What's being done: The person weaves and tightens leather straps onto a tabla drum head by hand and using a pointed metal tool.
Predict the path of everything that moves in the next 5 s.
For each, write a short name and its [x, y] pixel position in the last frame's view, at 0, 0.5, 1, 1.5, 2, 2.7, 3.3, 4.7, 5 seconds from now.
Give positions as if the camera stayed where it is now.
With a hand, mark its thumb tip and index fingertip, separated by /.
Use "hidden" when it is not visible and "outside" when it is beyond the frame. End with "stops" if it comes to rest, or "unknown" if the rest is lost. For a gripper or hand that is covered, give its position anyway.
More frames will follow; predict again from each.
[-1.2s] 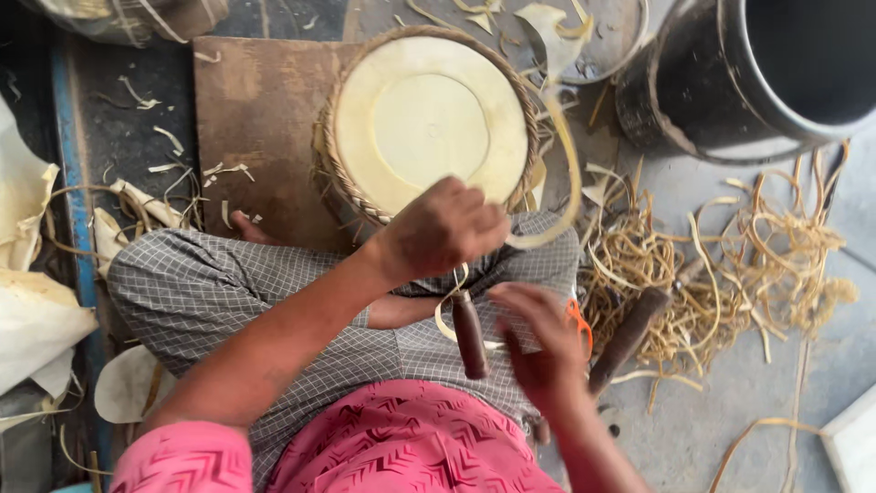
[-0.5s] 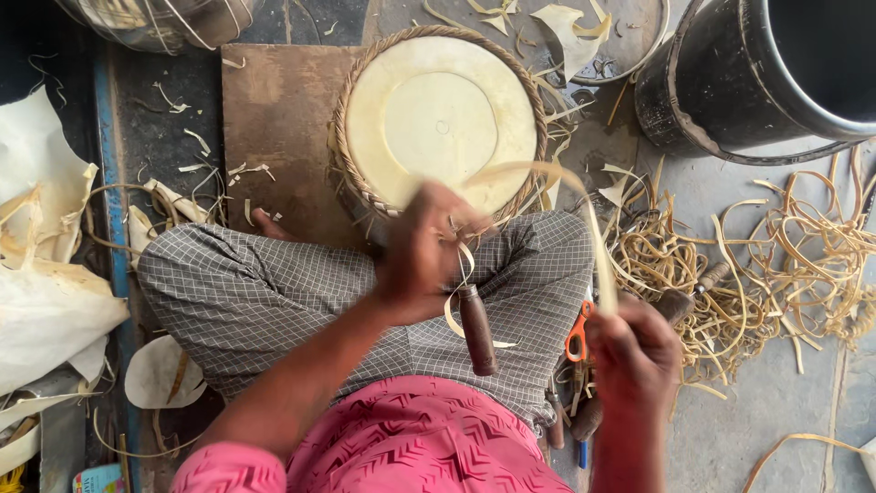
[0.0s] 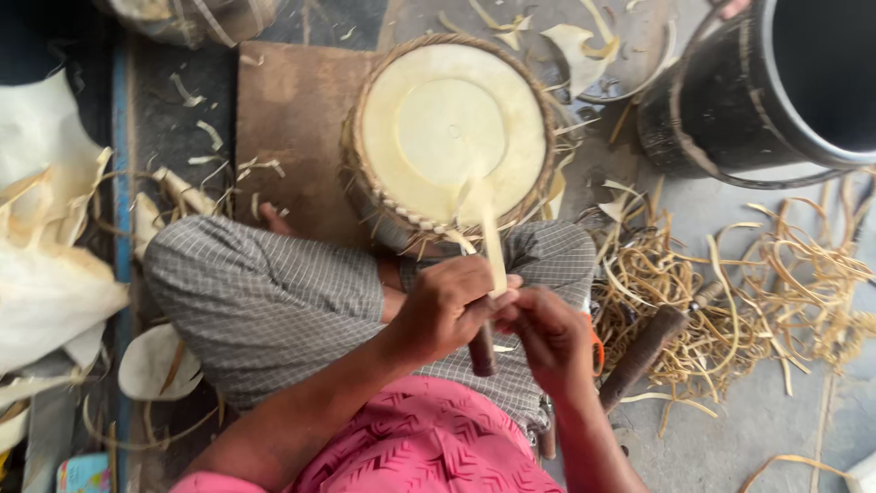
wooden-handled metal awl: [480, 345] [480, 345] [473, 326] [473, 326] [476, 327] [475, 333] [475, 383] hidden [473, 252]
pale leather lacing strap: [490, 240] [489, 211] [471, 164] [472, 164] [473, 165] [486, 171] [459, 243] [449, 249] [461, 295]
left hand: [511, 295]/[506, 285] [498, 285]/[484, 285] [443, 218]/[427, 214] [440, 215]/[428, 207] [437, 214]/[429, 208] [464, 233]/[448, 228] [453, 243]/[446, 237] [435, 249]/[433, 233] [437, 250]/[430, 232]
right hand: [508, 309]/[504, 307] [525, 306]/[513, 315] [466, 319]/[466, 290] [482, 314]/[460, 292] [482, 314]/[461, 291] [465, 323]/[462, 290] [507, 375]/[494, 356] [469, 268]/[462, 285] [491, 313]/[492, 328]

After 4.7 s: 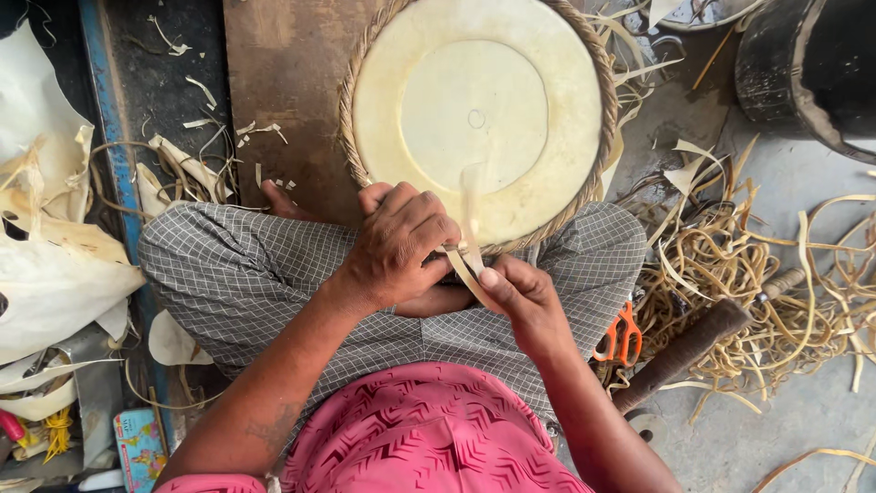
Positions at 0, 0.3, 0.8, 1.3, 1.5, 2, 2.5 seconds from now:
tabla drum with cream head and braided rim: [476, 120] [484, 124] [478, 124] [489, 133] [476, 143] [463, 129] [475, 126]
wooden-handled metal awl: hidden [497, 271] [497, 271] [527, 272] [538, 272] [569, 273] [563, 208]
pale leather lacing strap: [469, 253] [481, 300] [506, 349] [525, 314] [505, 246] outside outside
left hand: [452, 255]/[450, 240] [454, 256]/[446, 239] [454, 259]/[443, 238] [456, 244]/[447, 223] [471, 191]/[440, 153] [488, 56]/[457, 64] [514, 77]/[499, 83]
right hand: [492, 274]/[483, 290] [513, 327]/[514, 339] [533, 364]/[545, 389] [526, 305]/[520, 290] [502, 294]/[501, 280] [566, 306]/[567, 254] [554, 235]/[574, 192]

